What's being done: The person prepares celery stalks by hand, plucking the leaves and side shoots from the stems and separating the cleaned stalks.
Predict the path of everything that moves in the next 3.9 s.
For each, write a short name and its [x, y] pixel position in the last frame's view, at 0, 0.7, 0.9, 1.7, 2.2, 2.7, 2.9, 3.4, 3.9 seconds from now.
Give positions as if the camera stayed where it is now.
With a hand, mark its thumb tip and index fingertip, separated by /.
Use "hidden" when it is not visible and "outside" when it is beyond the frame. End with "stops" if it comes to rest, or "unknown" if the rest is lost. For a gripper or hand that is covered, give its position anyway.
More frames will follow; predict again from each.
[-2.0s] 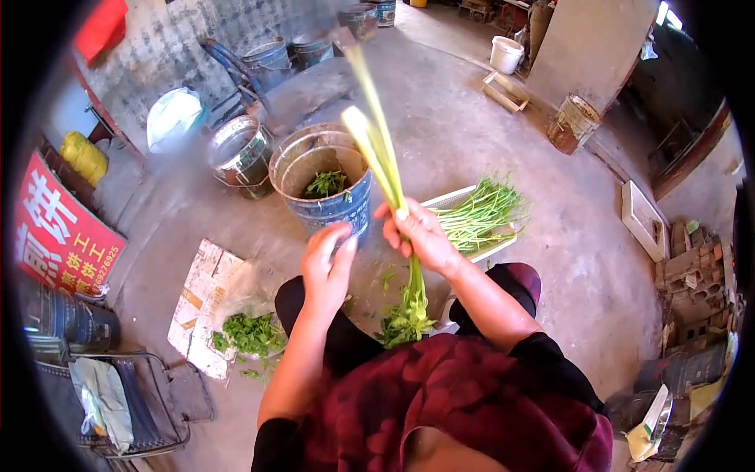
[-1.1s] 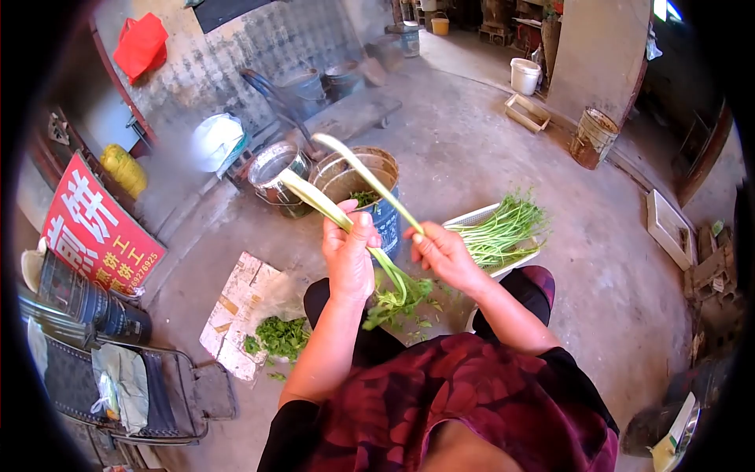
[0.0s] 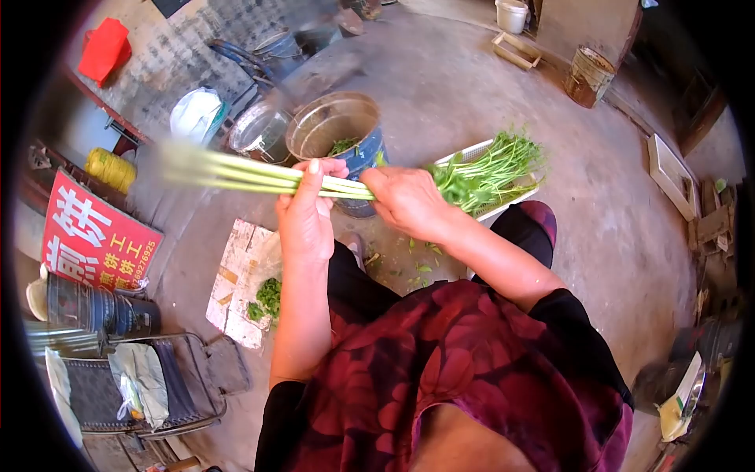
bunch of celery stalks: [330, 188] [352, 195] [345, 189] [348, 177] [324, 178] [311, 185] [315, 181] [312, 185] [324, 192]
left hand: [311, 163]/[324, 161] [330, 166]/[329, 168] [321, 162]/[321, 157] [352, 158]/[353, 144] [308, 149]/[347, 157] [264, 149]/[317, 157] [277, 149]/[326, 155] [302, 164]/[340, 175] [305, 165]/[347, 184]
right hand: [375, 197]/[379, 190] [379, 212]/[373, 171] [428, 182]/[434, 153] [440, 207]/[428, 196] [430, 205]/[425, 201] [431, 194]/[418, 195] [415, 203]/[404, 217] [418, 218]/[417, 223] [426, 227]/[424, 231]

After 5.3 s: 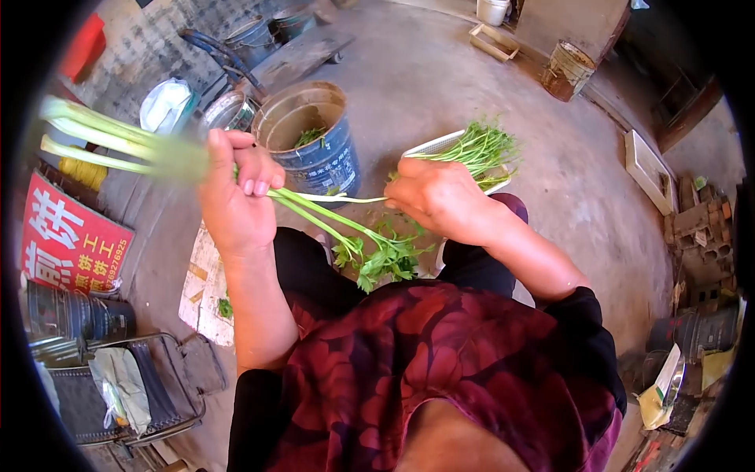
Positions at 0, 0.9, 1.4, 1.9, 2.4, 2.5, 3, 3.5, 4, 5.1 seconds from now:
bunch of celery stalks: [236, 175] [239, 183] [235, 187] [240, 192] [244, 191] [244, 188] [259, 177] [224, 179] [234, 188] [240, 200]
handful of celery leaves: hidden hidden hidden hidden hidden hidden hidden [435, 210] [405, 256] [413, 206]
left hand: [209, 135]/[245, 142] [172, 142]/[198, 140] [195, 145]/[210, 148] [203, 144]/[226, 148] [192, 150]/[216, 152] [212, 147]/[221, 152] [218, 135]/[242, 140] [171, 145]/[195, 157] [176, 145]/[208, 146] [190, 157]/[218, 155]
right hand: [401, 206]/[401, 194] [448, 137]/[442, 140] [395, 206]/[395, 200] [398, 204]/[389, 201] [405, 177]/[391, 169] [406, 165]/[394, 158] [431, 138]/[429, 141] [454, 173]/[443, 181] [379, 240]/[363, 235] [358, 246]/[352, 247]

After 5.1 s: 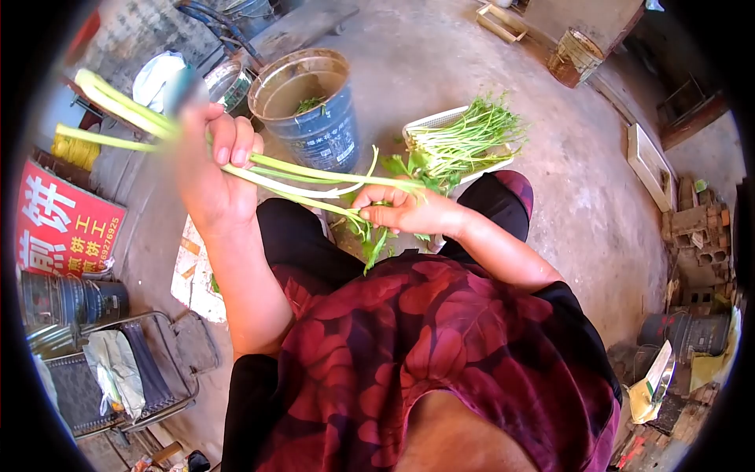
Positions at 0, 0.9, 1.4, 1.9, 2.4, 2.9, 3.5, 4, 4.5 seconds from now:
bunch of celery stalks: [236, 162] [181, 166] [181, 165] [162, 175] [227, 156] [232, 166] [207, 162] [223, 146] [220, 156]
handful of celery leaves: [425, 175] [433, 193] [391, 198] [447, 175] [477, 224] [471, 262] [523, 165] [469, 202] [461, 210]
left hand: [181, 112]/[213, 108] [118, 145]/[142, 138] [125, 127]/[153, 145] [76, 178]/[101, 149] [122, 126]/[148, 114] [124, 120]/[153, 110] [91, 138]/[116, 115] [98, 125]/[127, 106] [97, 132]/[122, 118]
right hand: [364, 216]/[357, 217] [440, 155]/[436, 156] [363, 198]/[368, 191] [459, 139]/[466, 152] [442, 186]/[401, 177] [422, 234]/[401, 239] [506, 119]/[498, 120] [452, 209]/[457, 192] [459, 186]/[452, 192]

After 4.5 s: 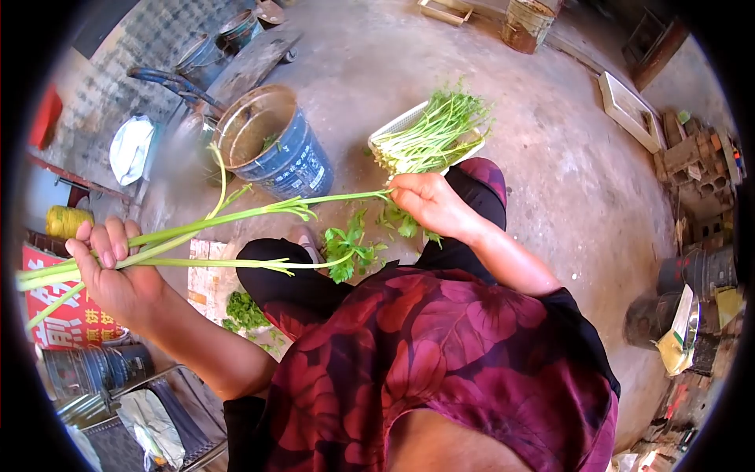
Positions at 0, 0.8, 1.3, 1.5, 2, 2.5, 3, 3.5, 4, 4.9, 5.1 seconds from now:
bunch of celery stalks: [159, 241] [149, 231] [143, 228] [138, 229] [122, 211] [118, 223] [119, 225] [115, 232] [125, 229] [255, 179] [269, 175]
handful of celery leaves: [407, 219] [404, 213] [415, 214] [410, 217] [426, 205] [370, 210] [362, 230] [367, 238] [372, 232] [346, 115] [308, 122]
left hand: [74, 241]/[87, 228] [61, 242]/[75, 228] [57, 235]/[69, 226] [56, 233]/[69, 222] [50, 224]/[61, 216] [45, 238]/[56, 227] [52, 237]/[65, 219] [50, 246]/[62, 227] [59, 241]/[75, 220] [293, 169]/[296, 163] [302, 171]/[301, 168]
right hand: [398, 196]/[395, 203] [372, 221]/[365, 205] [392, 203]/[392, 203] [389, 192]/[386, 193] [408, 171]/[405, 173] [343, 189]/[340, 178] [339, 212]/[337, 200] [340, 218]/[339, 211] [354, 194]/[353, 196] [347, 61]/[338, 64] [308, 61]/[294, 71]

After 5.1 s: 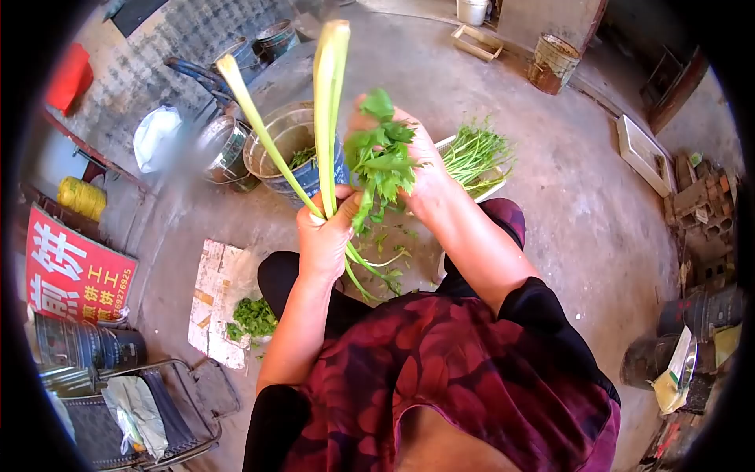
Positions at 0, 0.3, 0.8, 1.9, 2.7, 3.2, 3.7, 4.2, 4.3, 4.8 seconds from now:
bunch of celery stalks: [324, 195] [301, 205] [291, 205] [291, 196] [310, 224] [300, 215] [292, 219] [329, 198] [338, 196] [369, 206]
handful of celery leaves: [381, 156] [399, 136] [437, 152] [400, 250] [329, 228] [243, 327] [255, 317] stops
left hand: [358, 196]/[355, 193] [337, 208]/[333, 209] [326, 213]/[320, 214] [307, 189]/[317, 204] [315, 215]/[323, 222] [302, 212]/[311, 219] [296, 209]/[306, 212] [333, 221]/[318, 203] [321, 206]/[308, 191] [354, 204]/[352, 204]
right hand: [381, 97]/[368, 103] [394, 83]/[382, 86] [434, 98]/[425, 105] [399, 214]/[395, 213] [231, 219]/[225, 218] [213, 317]/[208, 309] [257, 191]/[259, 170] [315, 179]/[311, 172] [324, 190]/[319, 185] [370, 220]/[365, 203]

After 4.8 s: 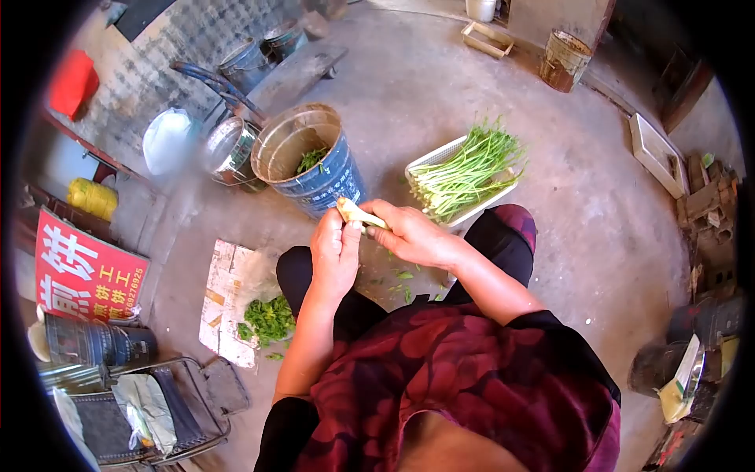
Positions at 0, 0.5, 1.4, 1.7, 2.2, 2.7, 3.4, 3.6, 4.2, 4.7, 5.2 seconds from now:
bunch of celery stalks: [372, 221] [391, 234] [406, 233] [397, 238] [386, 236] [384, 238] [389, 217] [441, 176] [457, 168] [448, 177] [448, 177]
left hand: [356, 219]/[354, 219] [378, 216]/[376, 202] [396, 231]/[393, 226] [384, 242]/[384, 237] [371, 208]/[374, 203] [372, 206]/[373, 195] [403, 193]/[397, 191] [424, 199]/[413, 161] [384, 193]/[383, 191] [389, 190]/[387, 185] [384, 195]/[380, 188]
right hand: [373, 235]/[368, 217] [403, 237]/[396, 212] [404, 240]/[402, 236] [414, 217]/[412, 211] [380, 221]/[367, 227] [365, 229]/[348, 216] [388, 235]/[397, 224] [453, 173]/[444, 167] [454, 178]/[453, 176] [459, 202]/[457, 194] [421, 110]/[419, 109]

